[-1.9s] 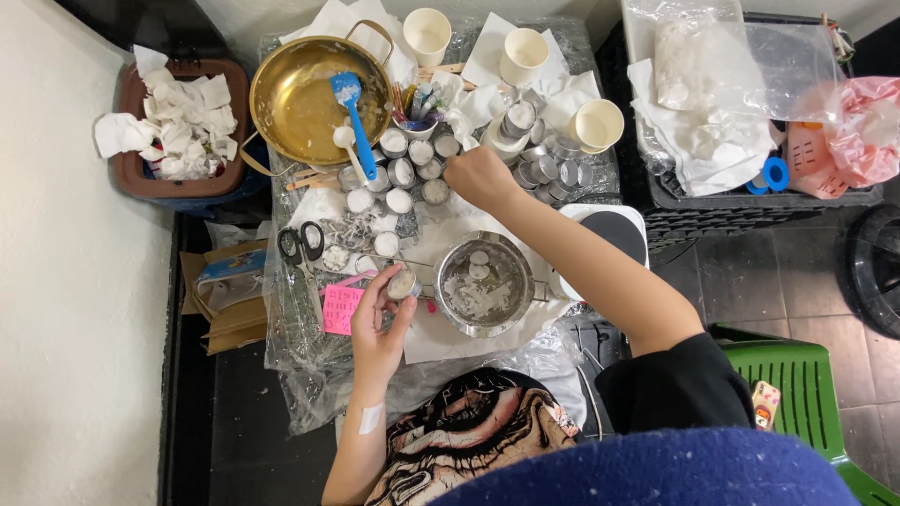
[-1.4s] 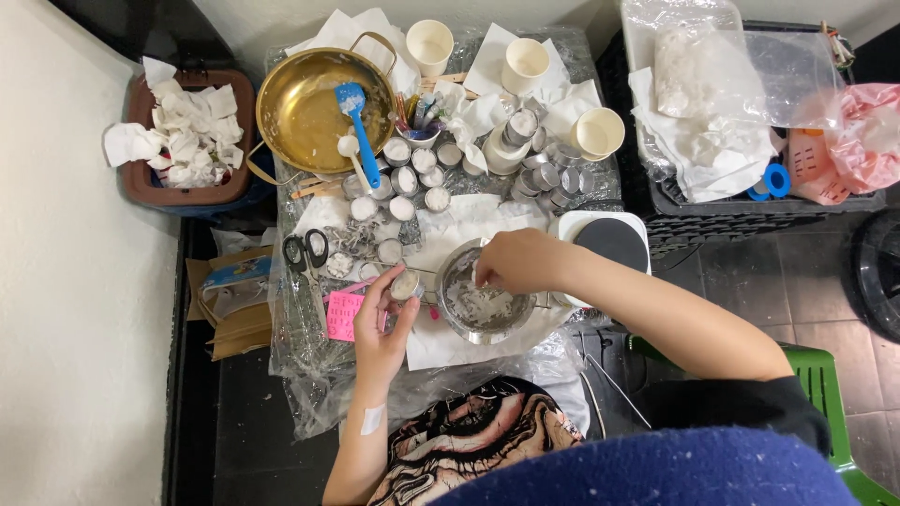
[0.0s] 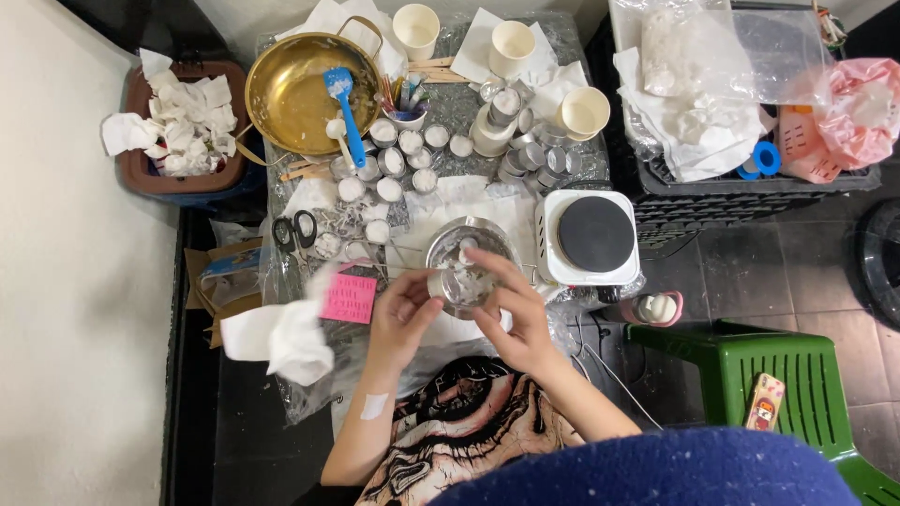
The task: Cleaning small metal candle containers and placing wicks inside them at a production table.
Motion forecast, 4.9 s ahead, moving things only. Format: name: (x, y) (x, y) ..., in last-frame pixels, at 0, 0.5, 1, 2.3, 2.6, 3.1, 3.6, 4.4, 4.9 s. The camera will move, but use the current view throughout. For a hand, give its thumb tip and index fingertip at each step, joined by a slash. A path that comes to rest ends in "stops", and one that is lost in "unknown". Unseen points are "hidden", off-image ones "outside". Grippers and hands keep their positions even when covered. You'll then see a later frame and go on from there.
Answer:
metal tealight cup with white wax: (440, 287) (291, 305) (429, 276) hidden hidden hidden hidden hidden hidden
crumpled white tissue: (288, 337) (247, 390) hidden (527, 238) (483, 260) (471, 306) (479, 277) (478, 298) (476, 314)
left hand: (441, 302)/(438, 272) (297, 317)/(270, 297) (438, 297)/(419, 261) (553, 329)/(554, 274) (493, 295)/(477, 256) (474, 307)/(479, 300) (477, 296)/(476, 278) (487, 315)/(470, 280) (486, 314)/(464, 274)
right hand: (470, 315)/(491, 320) (418, 318)/(424, 308) (525, 286)/(524, 268) (559, 228)/(559, 236) (524, 274)/(506, 264) (490, 309)/(479, 291) (500, 294)/(490, 285) (503, 297)/(503, 274) (501, 303)/(494, 282)

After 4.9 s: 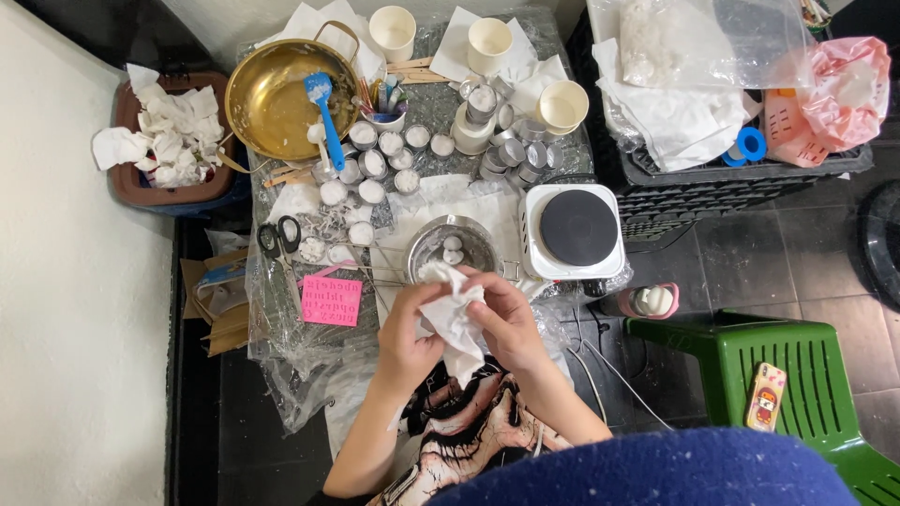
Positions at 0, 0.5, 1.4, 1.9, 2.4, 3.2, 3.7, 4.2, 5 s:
metal tealight cup with white wax: (481, 100) (481, 100) (479, 107) (478, 111) (450, 222) hidden hidden (463, 267) (431, 259)
crumpled white tissue: (456, 318) (476, 292) (628, 267) (557, 273) (533, 262) (454, 266) (459, 268) (496, 275) (474, 276)
left hand: (459, 318)/(431, 280) (494, 314)/(457, 285) (512, 131)/(493, 87) (488, 127)/(465, 101) (429, 221)/(467, 215) (456, 282)/(462, 265) (457, 289)/(448, 254) (452, 280)/(455, 250) (453, 276)/(426, 250)
right hand: (472, 307)/(464, 286) (499, 297)/(495, 279) (658, 275)/(669, 271) (584, 273)/(590, 263) (565, 258)/(568, 239) (463, 279)/(462, 260) (466, 280)/(462, 251) (523, 263)/(498, 234) (490, 277)/(489, 254)

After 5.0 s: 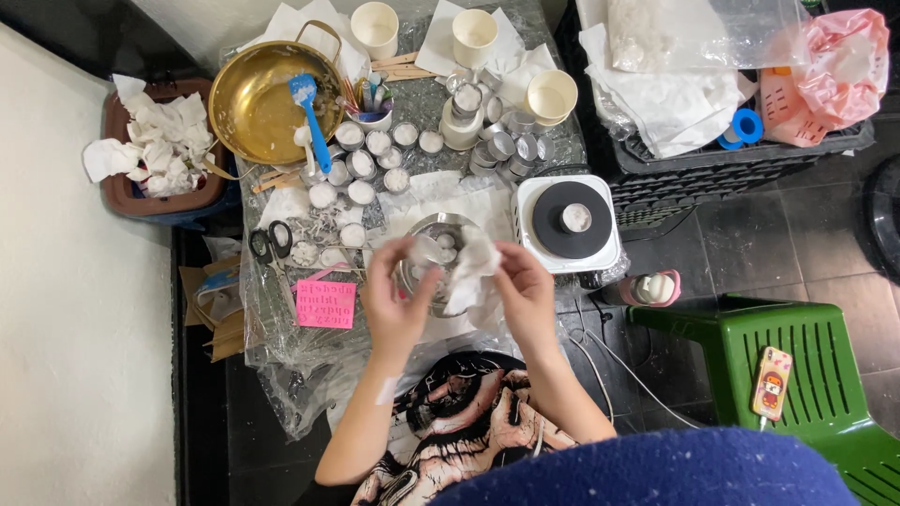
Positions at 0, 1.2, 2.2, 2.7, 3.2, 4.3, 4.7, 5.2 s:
metal tealight cup with white wax: (423, 254) (554, 220) (557, 210) stops
crumpled white tissue: (471, 270) (710, 277) (505, 257) (690, 74) (648, 107) hidden hidden hidden
left hand: (448, 270)/(420, 245) (551, 240)/(558, 183) (489, 255)/(491, 233) (443, 271)/(440, 242) (426, 267)/(419, 243) (390, 278)/(381, 256) (387, 283)/(380, 263) (368, 206)/(355, 181)
right hand: (488, 270)/(485, 247) (727, 273)/(737, 262) (508, 285)/(519, 250) (692, 89)/(712, 73) (659, 99)/(655, 84) (547, 139)/(505, 117) (450, 297)/(425, 262) (430, 281)/(423, 263)

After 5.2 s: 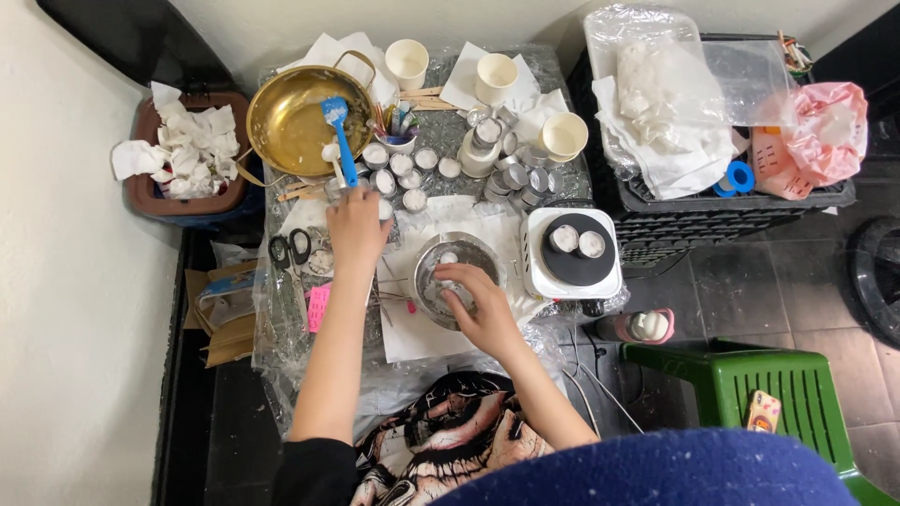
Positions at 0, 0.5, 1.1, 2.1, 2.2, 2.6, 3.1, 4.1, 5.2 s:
metal tealight cup with white wax: (382, 209) (388, 220) (387, 257) (404, 258) (393, 256) (403, 256) (417, 258) (472, 290) (464, 295)
small pink pin tool: (412, 306) (412, 306) hidden hidden hidden hidden hidden (492, 284) (484, 294)
left hand: (387, 220)/(377, 196) (393, 233)/(380, 201) (361, 252)/(385, 237) (387, 258)/(396, 243) (383, 258)/(386, 242) (388, 257)/(391, 242) (388, 253)/(415, 233) (451, 273)/(480, 259) (467, 296)/(479, 281)
right hand: (446, 294)/(441, 275) (414, 328)/(411, 290) (401, 312)/(386, 287) (409, 310)/(404, 280) (408, 307)/(406, 274) (406, 325)/(393, 286) (484, 318)/(464, 289) (502, 297)/(499, 285) (496, 296)/(490, 287)

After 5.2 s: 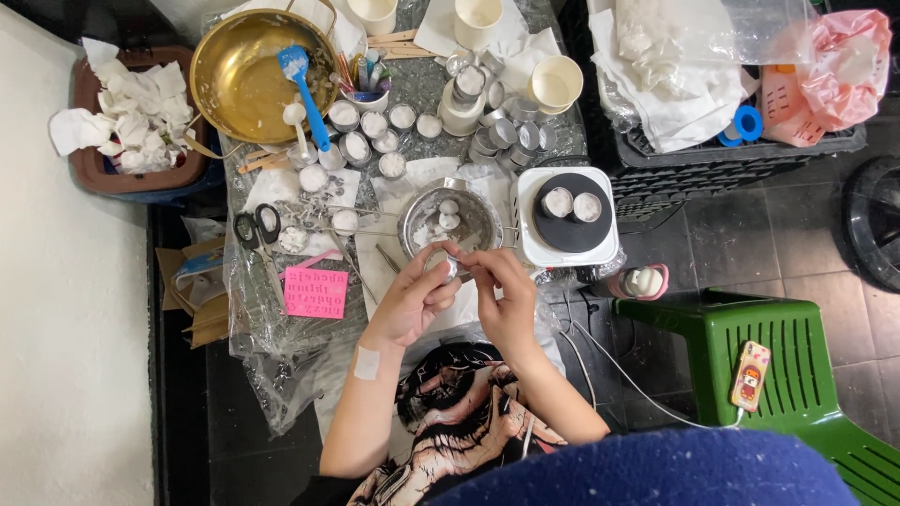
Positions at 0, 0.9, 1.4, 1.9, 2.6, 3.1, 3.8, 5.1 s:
metal tealight cup with white wax: (442, 266) (448, 268) (443, 265) (444, 262) (444, 258) (435, 244) (433, 246) (441, 251)
left hand: (445, 267)/(457, 250) (441, 256)/(459, 255) (431, 247)/(447, 251) (429, 243)/(446, 246) (429, 250)/(445, 237) (449, 261)/(435, 221) (453, 258)/(431, 214) (449, 272)/(432, 227)
right hand: (476, 266)/(468, 257) (475, 270)/(469, 258) (474, 268)/(467, 259) (472, 269)/(467, 260) (473, 275)/(464, 270) (489, 264)/(468, 232) (476, 262)/(468, 234) (463, 271)/(468, 264)

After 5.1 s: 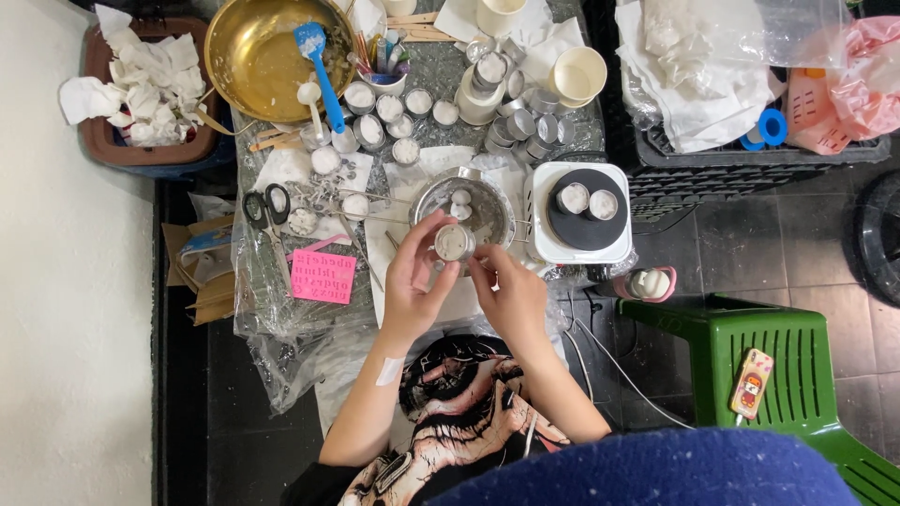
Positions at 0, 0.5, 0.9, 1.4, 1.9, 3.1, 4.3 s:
metal tealight cup with white wax: (451, 242) (437, 237) (435, 236) (432, 237) (433, 236) (429, 254) (446, 244)
left hand: (458, 264)/(443, 217) (441, 258)/(430, 217) (438, 255)/(429, 218) (437, 256)/(428, 221) (437, 256)/(428, 221) (416, 242)/(441, 243) (437, 249)/(450, 225)
right hand: (472, 263)/(478, 257) (475, 256)/(481, 253) (483, 254)/(484, 246) (489, 260)/(495, 267) (485, 263)/(498, 274) (471, 244)/(468, 235) (475, 259)/(476, 246)

